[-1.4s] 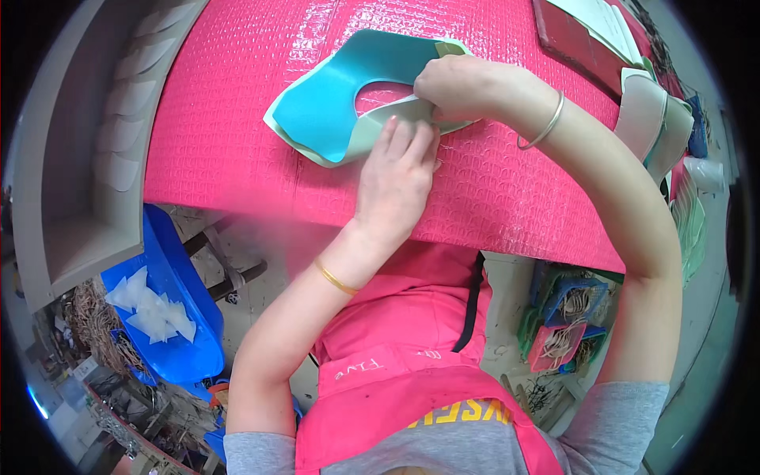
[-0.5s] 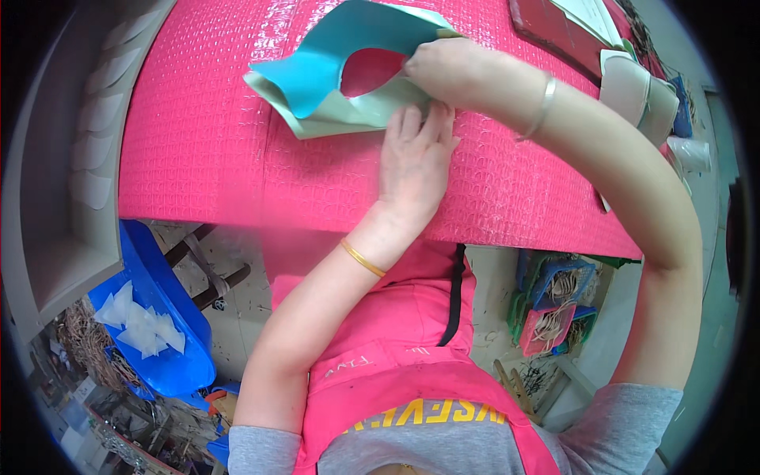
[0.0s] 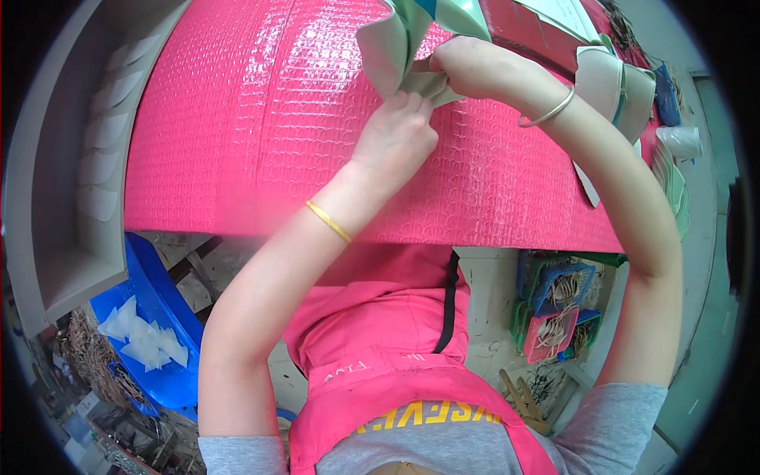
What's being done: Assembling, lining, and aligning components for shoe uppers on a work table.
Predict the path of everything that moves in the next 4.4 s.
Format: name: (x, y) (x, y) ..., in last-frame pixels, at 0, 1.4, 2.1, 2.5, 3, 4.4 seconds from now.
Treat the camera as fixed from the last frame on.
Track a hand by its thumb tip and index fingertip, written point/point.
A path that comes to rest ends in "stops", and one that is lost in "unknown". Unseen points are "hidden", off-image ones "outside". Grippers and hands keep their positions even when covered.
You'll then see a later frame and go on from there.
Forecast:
cream shoe upper with mint-green and teal lining: (410, 42) (382, 59) (362, 94) (373, 85) (398, 96) (394, 99)
left hand: (415, 132)/(414, 126) (363, 181)/(360, 174) (356, 196)/(363, 168) (374, 190)/(380, 157) (355, 210)/(359, 198) (373, 198)/(370, 167)
right hand: (455, 85)/(449, 82) (431, 130)/(409, 117) (376, 140)/(367, 121) (388, 134)/(383, 124) (428, 144)/(413, 121) (454, 156)/(439, 135)

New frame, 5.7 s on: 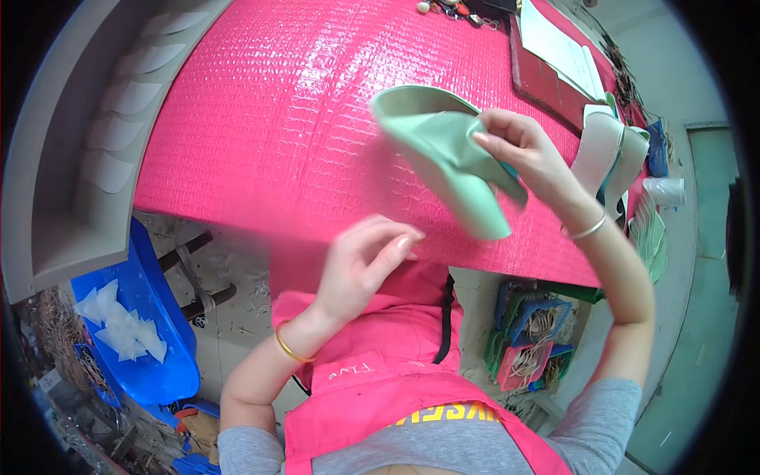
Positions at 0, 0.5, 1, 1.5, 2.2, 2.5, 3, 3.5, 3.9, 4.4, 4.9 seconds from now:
cream shoe upper with mint-green and teal lining: (449, 154) (428, 151) (460, 233) (442, 131) (433, 133) (431, 131) (447, 140) (455, 142) (450, 126) (442, 143) (446, 167)
left hand: (411, 247)/(415, 224) (392, 197)/(399, 177) (370, 244)/(380, 224) (397, 210)/(406, 187) (416, 217)/(423, 184) (433, 215)/(442, 184) (452, 212)/(458, 180) (413, 223)/(417, 213) (360, 189)/(362, 179) (415, 228)/(423, 202) (434, 247)/(444, 205)
right hand: (476, 138)/(469, 145) (486, 127)/(447, 131) (477, 242)/(475, 238) (446, 171)/(439, 163) (445, 168)/(443, 151) (448, 163)/(448, 154) (462, 157)/(445, 135) (436, 220)/(425, 175) (382, 193)/(383, 152) (480, 221)/(473, 207) (494, 239)/(487, 210)

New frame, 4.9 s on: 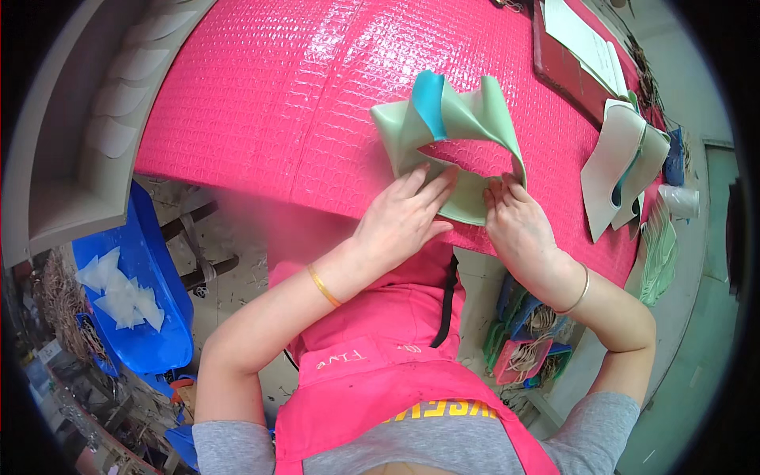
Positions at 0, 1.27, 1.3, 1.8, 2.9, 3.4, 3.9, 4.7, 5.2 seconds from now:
cream shoe upper with mint-green and teal lining: (457, 142) (353, 132) (364, 127) (425, 156) (396, 149) (402, 177) (397, 187) (405, 184) (415, 166)
left hand: (439, 226)/(452, 181) (326, 83)/(309, 63) (330, 76)/(314, 59) (390, 68)/(364, 42) (391, 262)/(370, 263) (389, 221)/(385, 181) (386, 219)/(383, 174) (393, 169)/(397, 133) (396, 159)/(403, 128)
right hand: (502, 223)/(498, 192) (402, 150)/(392, 136) (411, 158)/(402, 146) (458, 125)/(461, 114) (427, 75)/(425, 68) (387, 149)/(374, 131) (374, 140)/(363, 126) (405, 124)/(407, 107) (441, 121)/(434, 111)

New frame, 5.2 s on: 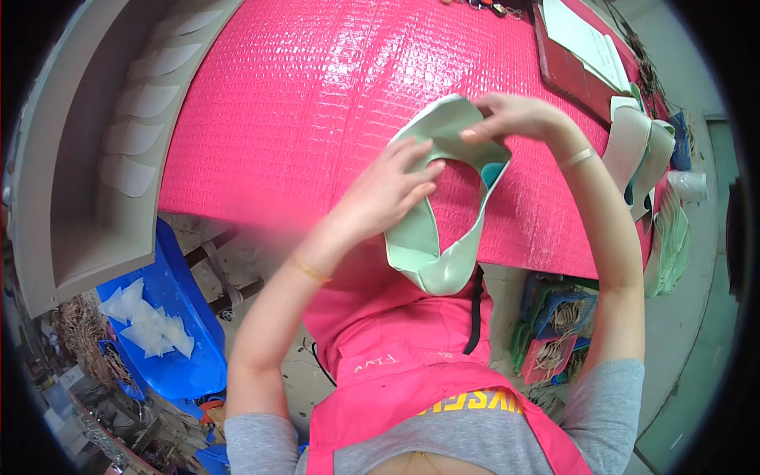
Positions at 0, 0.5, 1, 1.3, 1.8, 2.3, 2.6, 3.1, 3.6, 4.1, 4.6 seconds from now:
cream shoe upper with mint-green and teal lining: (442, 190) (459, 195) (457, 204) (459, 203) (463, 195) (472, 190) (481, 184) (463, 210) (460, 214) (468, 202) (472, 202)
left hand: (423, 185)/(427, 153) (438, 217)/(440, 181) (447, 199)/(449, 168) (457, 191)/(458, 159) (468, 186)/(473, 158) (468, 184)/(470, 153) (480, 175)/(476, 153) (507, 175)/(507, 166) (487, 165)/(483, 156) (459, 199)/(463, 167) (463, 196)/(470, 168)
right hand: (464, 146)/(454, 133) (453, 157)/(447, 142) (444, 148)/(448, 130) (453, 142)/(455, 129) (482, 144)/(480, 132) (499, 170)/(497, 148) (512, 174)/(511, 151) (498, 221)/(490, 198) (482, 187)/(486, 165) (476, 148)/(488, 142) (493, 161)/(498, 148)

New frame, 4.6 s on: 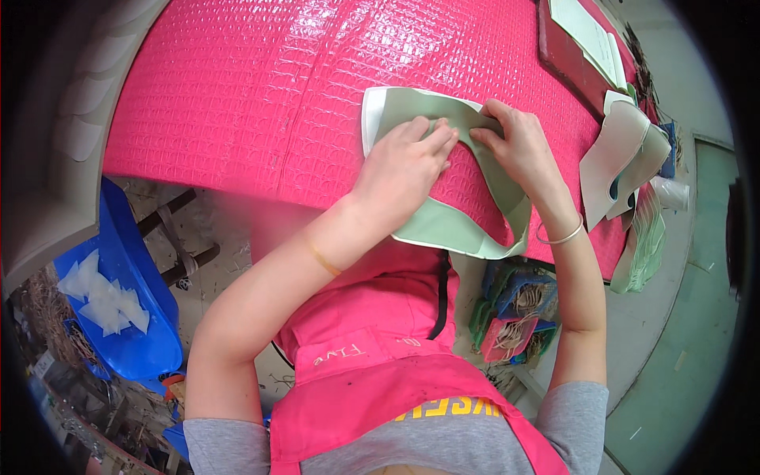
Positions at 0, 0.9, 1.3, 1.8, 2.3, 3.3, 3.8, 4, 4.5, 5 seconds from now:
cream shoe upper with mint-green and teal lining: (449, 172) (451, 177) (430, 187) (425, 187) (425, 188) (448, 124) (411, 87) (403, 75) (444, 103) (468, 118)
left hand: (440, 164)/(451, 134) (452, 168)/(469, 136) (448, 170)/(470, 144) (442, 176)/(471, 147) (441, 179)/(466, 141) (311, 54)/(337, 32) (386, 38)/(399, 43) (363, 13)/(376, 19) (451, 22)/(457, 31) (491, 146)/(473, 146)
right hand: (476, 131)/(484, 117) (505, 190)/(510, 143) (491, 215)/(469, 165) (483, 224)/(481, 182) (468, 224)/(471, 169) (529, 182)/(517, 136) (406, 120)/(423, 137) (377, 106)/(404, 127) (525, 120)/(538, 80) (554, 76)/(532, 73)

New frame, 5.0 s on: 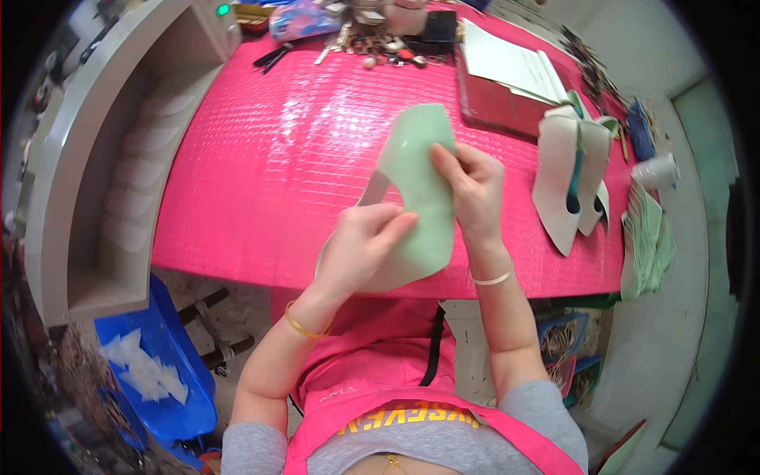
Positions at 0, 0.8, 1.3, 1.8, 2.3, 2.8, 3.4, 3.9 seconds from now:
cream shoe upper with mint-green and teal lining: (410, 199) (709, 175) (647, 239) stops
cream shoe upper with mint-green and teal lining: (557, 176) (557, 176) (557, 176) (496, 144) (385, 167) (367, 165) (437, 124) (440, 131)
cream shoe upper with mint-green and teal lining: (593, 172) (593, 172) (593, 172) (589, 155) (596, 155) stops
left hand: (409, 219)/(403, 223) (428, 283)/(447, 277) (539, 188)/(535, 126) (433, 95)/(436, 85) (370, 238)/(368, 220) (302, 264)/(286, 245) (187, 378)/(181, 385) (188, 382)/(178, 396)
right hand: (435, 147)/(424, 151) (685, 186)/(685, 189) (629, 187)/(643, 168) (626, 120)/(618, 114) (454, 169)/(457, 141) (426, 119)/(427, 90) (441, 90)/(441, 89) (439, 106)/(437, 110)

